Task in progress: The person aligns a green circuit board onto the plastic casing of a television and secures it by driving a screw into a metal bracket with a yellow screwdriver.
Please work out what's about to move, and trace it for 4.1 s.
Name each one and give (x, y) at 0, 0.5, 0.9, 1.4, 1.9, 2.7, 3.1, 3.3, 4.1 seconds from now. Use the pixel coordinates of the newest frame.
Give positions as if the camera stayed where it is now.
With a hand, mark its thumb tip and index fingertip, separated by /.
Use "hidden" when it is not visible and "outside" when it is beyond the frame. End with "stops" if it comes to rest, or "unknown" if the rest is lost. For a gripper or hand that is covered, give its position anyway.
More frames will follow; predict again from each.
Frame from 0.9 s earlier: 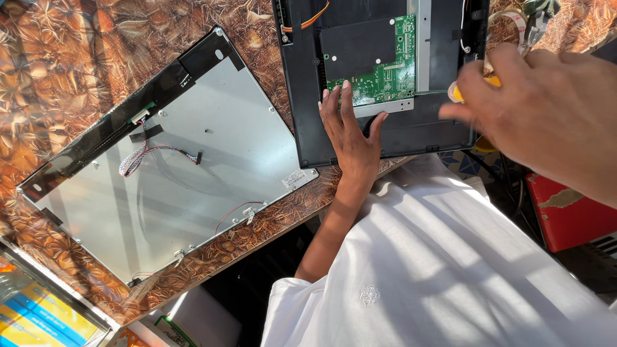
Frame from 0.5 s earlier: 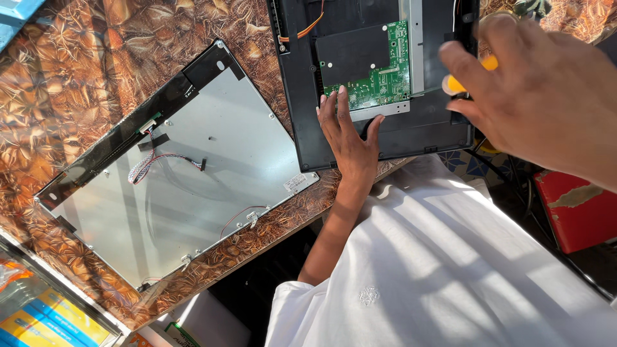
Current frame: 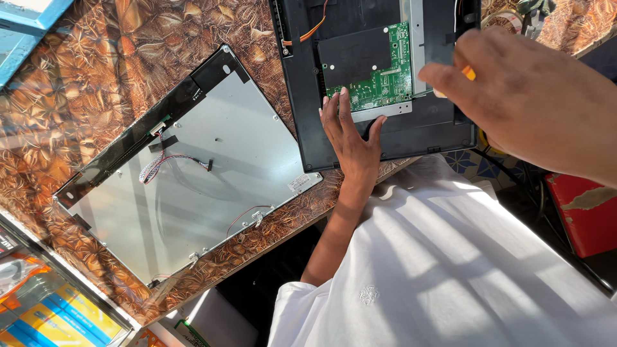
yellow-handled screwdriver: (451, 83) (451, 85) (451, 81) (479, 73) outside outside (491, 14) (486, 6) (486, 7)
black plastic TV casing with green circuit board: (378, 53) (378, 53) (378, 53) (378, 53) (378, 53) (378, 53) outside outside outside
left hand: (383, 115)/(346, 93) (385, 114)/(346, 91) (386, 111)/(347, 89) (386, 109)/(354, 85) (424, 69)/(410, 41) (379, 48)/(354, 35) (343, 35)/(324, 24) (339, 38)/(326, 34) (322, 42)/(326, 29)
right hand: (469, 87)/(439, 74) (441, 74)/(484, 68) (439, 82)/(481, 53) (457, 79)/(490, 52) outside outside (492, 46)/(489, 35) (478, 37)/(481, 14) (475, 41)/(473, 15)

